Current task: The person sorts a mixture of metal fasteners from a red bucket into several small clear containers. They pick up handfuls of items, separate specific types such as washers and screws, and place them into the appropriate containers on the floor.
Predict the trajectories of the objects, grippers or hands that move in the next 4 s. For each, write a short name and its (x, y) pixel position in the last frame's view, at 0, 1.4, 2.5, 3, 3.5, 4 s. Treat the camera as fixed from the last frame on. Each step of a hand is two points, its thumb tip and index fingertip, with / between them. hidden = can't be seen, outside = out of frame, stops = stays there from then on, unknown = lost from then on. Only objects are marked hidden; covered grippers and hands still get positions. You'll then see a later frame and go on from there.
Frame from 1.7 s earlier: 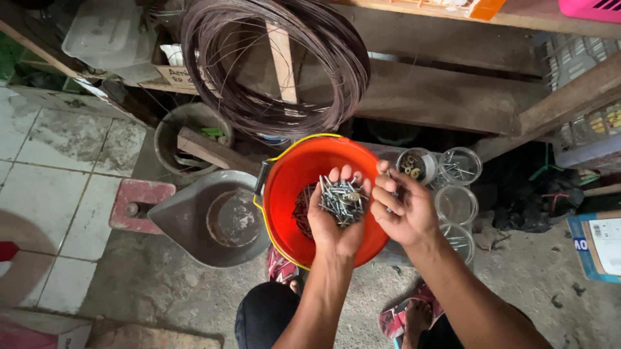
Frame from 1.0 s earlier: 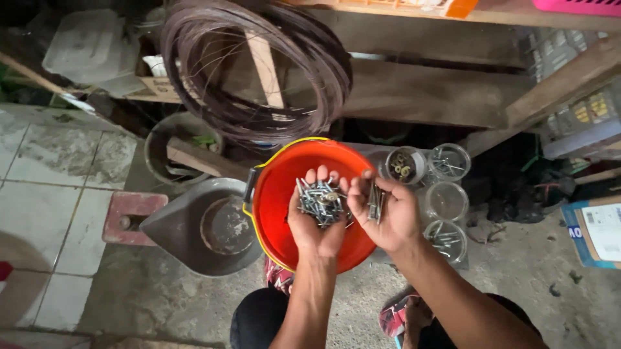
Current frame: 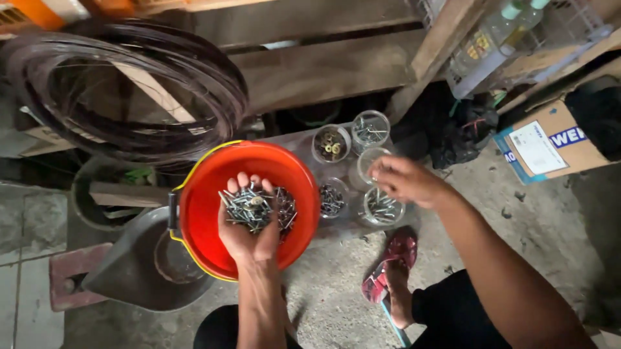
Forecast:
handful of mixed metal fasteners: (250, 207) (241, 206) (257, 205) (263, 206) stops
small bunch of long screws: hidden (398, 153) (369, 132) hidden hidden hidden
left hand: (224, 196)/(231, 179) (216, 197)/(223, 179) (231, 195)/(240, 176) (234, 194)/(245, 175) (241, 197)/(253, 179) (240, 196)/(252, 178)
right hand: (377, 173)/(374, 173) (405, 155)/(390, 131) (375, 129)/(364, 120) (306, 179)/(296, 170) (268, 209)/(263, 206) (281, 199)/(278, 195)

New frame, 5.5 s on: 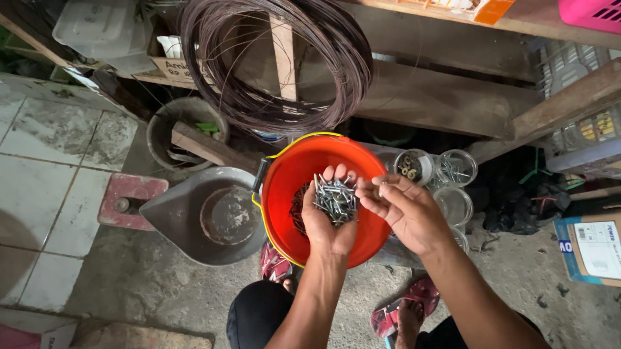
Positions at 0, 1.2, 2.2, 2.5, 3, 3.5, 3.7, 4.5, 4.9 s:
brass washer: hidden hidden hidden (357, 196) (427, 166) hidden hidden hidden hidden
brass washer: hidden hidden hidden hidden hidden hidden hidden (356, 212) (441, 158)
right hand: (382, 188)/(373, 178) (435, 147)/(428, 144) (347, 207)/(349, 200) (370, 193)/(367, 189) (431, 166)/(434, 162) (399, 170)/(398, 166) (354, 224)/(348, 214) (365, 207)/(359, 205) (444, 157)/(446, 155)

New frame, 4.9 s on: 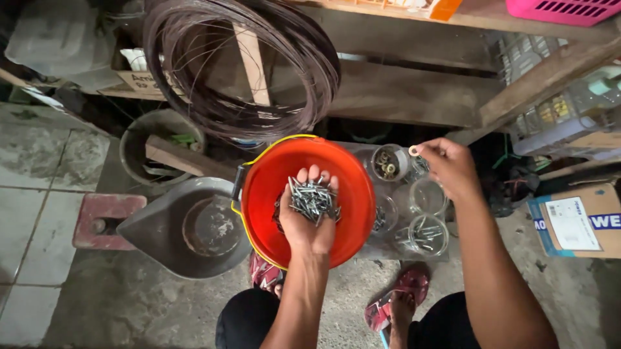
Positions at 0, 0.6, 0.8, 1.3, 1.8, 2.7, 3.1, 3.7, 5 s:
handful of mixed metal fasteners: (312, 200) (310, 200) (311, 198) (313, 199) (314, 199) (326, 204) (326, 203) (311, 206) (342, 214)
small metal washer: hidden hidden hidden (338, 206) (399, 157) hidden hidden hidden hidden
long silver screw: hidden hidden hidden hidden hidden (329, 197) (363, 196) hidden hidden
left hand: (289, 182)/(304, 168) (285, 180)/(300, 167) (287, 182)/(303, 167) (288, 183)/(304, 169) (291, 182)/(307, 169) (306, 187)/(322, 176) (304, 185)/(321, 174) (288, 186)/(304, 172) (322, 191)/(342, 186)
right hand: (417, 149)/(419, 147) (400, 153)/(392, 141) (370, 187)/(356, 181) (344, 210)/(341, 204) (402, 158)/(399, 152) (342, 196)/(338, 189) (367, 181)/(360, 178) (441, 210)/(439, 210) (348, 191)/(345, 175)

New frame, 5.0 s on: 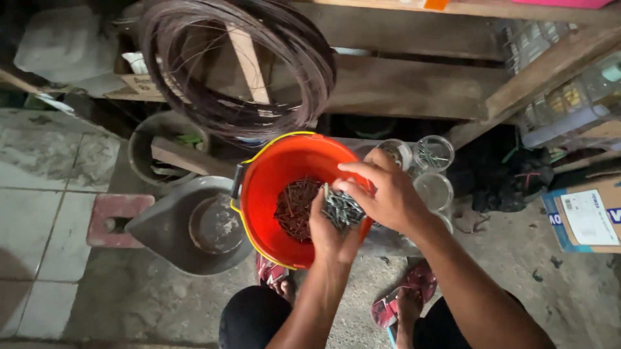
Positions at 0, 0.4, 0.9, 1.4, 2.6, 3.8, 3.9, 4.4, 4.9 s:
handful of mixed metal fasteners: (343, 208) (344, 213) (345, 211) (341, 210) (339, 212) (347, 221) (345, 220) (336, 218) (331, 210)
long silver screw: hidden hidden (335, 197) (360, 187) hidden hidden hidden hidden hidden
thin silver screw: hidden hidden hidden hidden hidden hidden (336, 196) (326, 194) (452, 123)
left hand: (322, 186)/(341, 181) (325, 185)/(342, 189) (324, 188)/(343, 187) (320, 188)/(337, 182) (321, 188)/(338, 181) (337, 197)/(355, 193) (338, 198)/(354, 193) (323, 190)/(342, 190) (315, 187)/(332, 181)
right hand: (347, 185)/(343, 169) (334, 192)/(333, 186) (340, 188)/(338, 182) (369, 172)/(367, 168) (369, 192)/(362, 180) (337, 209)/(339, 210) (336, 211)/(340, 212) (328, 206)/(329, 202) (449, 129)/(451, 124)

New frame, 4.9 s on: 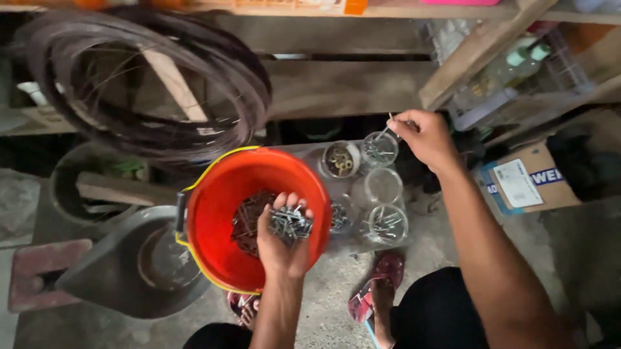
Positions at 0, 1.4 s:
right hand: (389, 125)/(391, 120) (293, 215)/(290, 209)

